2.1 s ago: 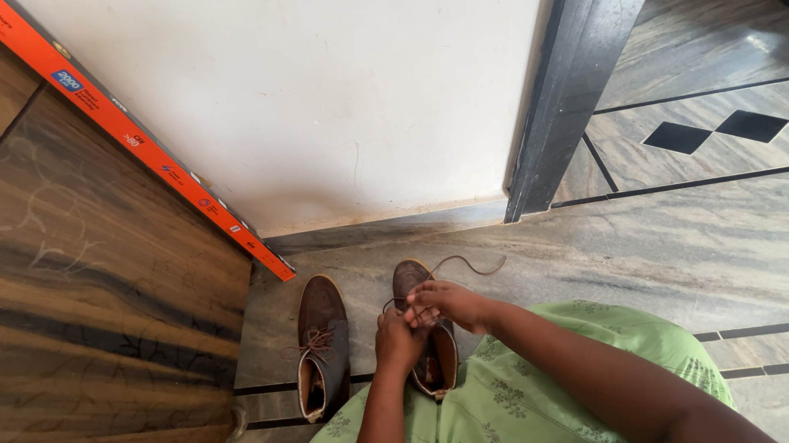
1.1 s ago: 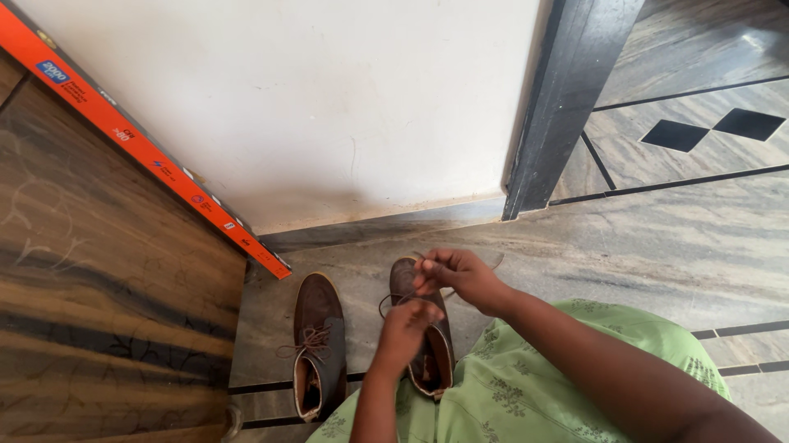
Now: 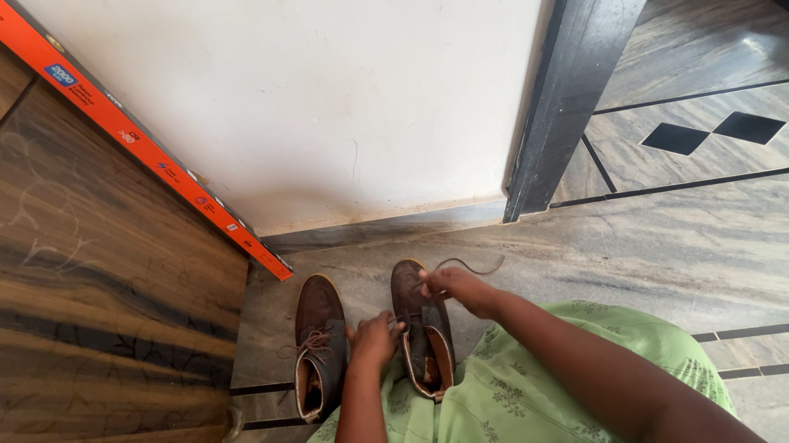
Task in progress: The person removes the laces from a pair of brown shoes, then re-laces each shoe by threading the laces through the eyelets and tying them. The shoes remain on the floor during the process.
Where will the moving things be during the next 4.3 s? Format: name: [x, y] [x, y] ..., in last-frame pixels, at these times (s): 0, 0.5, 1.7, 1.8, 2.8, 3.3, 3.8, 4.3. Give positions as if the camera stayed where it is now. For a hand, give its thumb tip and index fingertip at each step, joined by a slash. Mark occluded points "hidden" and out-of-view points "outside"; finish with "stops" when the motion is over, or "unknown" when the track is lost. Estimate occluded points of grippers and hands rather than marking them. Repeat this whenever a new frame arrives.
brown shoelace: [425, 302] [421, 313] [444, 315] [443, 316] [438, 307] [445, 307] [538, 276] [583, 316]
left hand: [402, 324]/[389, 316] [296, 304]/[289, 322] [383, 303]/[390, 318] [415, 300]/[417, 306] [405, 299]/[407, 289] [420, 301]/[415, 286] [429, 311]/[422, 297] [446, 321]/[439, 321]
right hand: [424, 273]/[426, 292] [566, 155]/[557, 180] [460, 287]/[452, 293] [457, 306]/[457, 306] [434, 289]/[432, 288] [437, 260]/[433, 264] unknown

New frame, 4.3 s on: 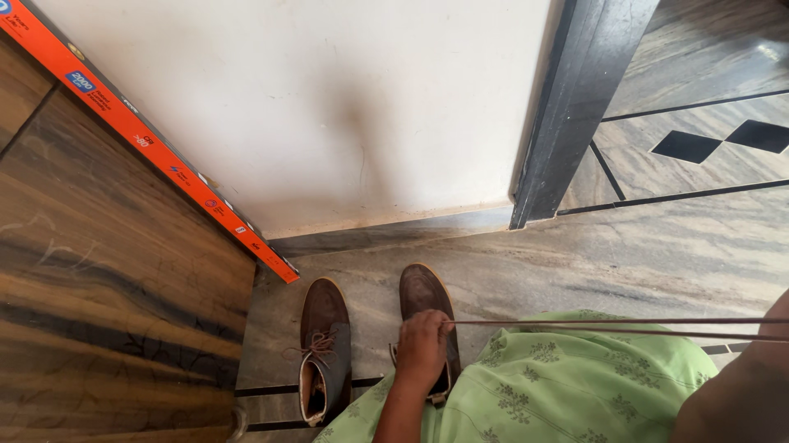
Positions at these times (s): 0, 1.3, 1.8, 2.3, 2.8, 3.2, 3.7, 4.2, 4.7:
brown shoelace: [592, 325] [457, 323] [450, 309] [425, 329] [432, 328] [435, 328] [436, 330] [444, 326] [461, 302]
left hand: [452, 325]/[445, 325] [463, 323]/[459, 298] [203, 298]/[229, 280] [398, 311]/[402, 297] [432, 330]/[428, 330] [435, 328]/[431, 328] [435, 329]/[431, 330] [425, 327]/[423, 324] [423, 325]/[418, 323]
right hand: outside [486, 329]/[467, 325] [644, 175]/[651, 179] [444, 326]/[457, 322] [458, 344]/[452, 337] [459, 343]/[447, 334] [447, 336]/[444, 335] [453, 302]/[454, 310] [645, 178]/[635, 191]

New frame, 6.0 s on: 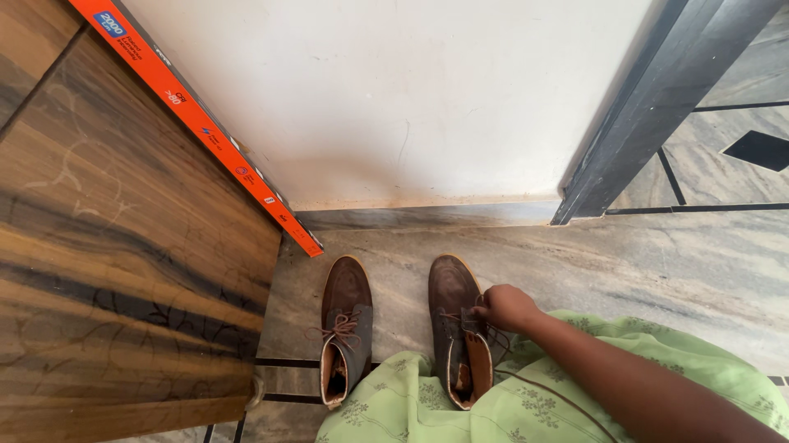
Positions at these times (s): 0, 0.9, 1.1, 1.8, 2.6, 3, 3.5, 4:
brown shoelace: [476, 324] [492, 311] [490, 311] [486, 322] [485, 319] stops
left hand: [566, 425]/[551, 381] [465, 286]/[467, 287] [460, 295]/[452, 291] [462, 316]/[442, 296] [432, 325]/[427, 324] [431, 325]/[433, 322] [432, 325]/[434, 321] [423, 316]/[426, 318]
right hand: [477, 309]/[489, 313] [491, 256]/[492, 267] [477, 277]/[485, 273] [458, 298]/[453, 300] [450, 318]/[449, 317] [449, 324]/[450, 320] [449, 324]/[448, 321] [443, 331]/[444, 318]

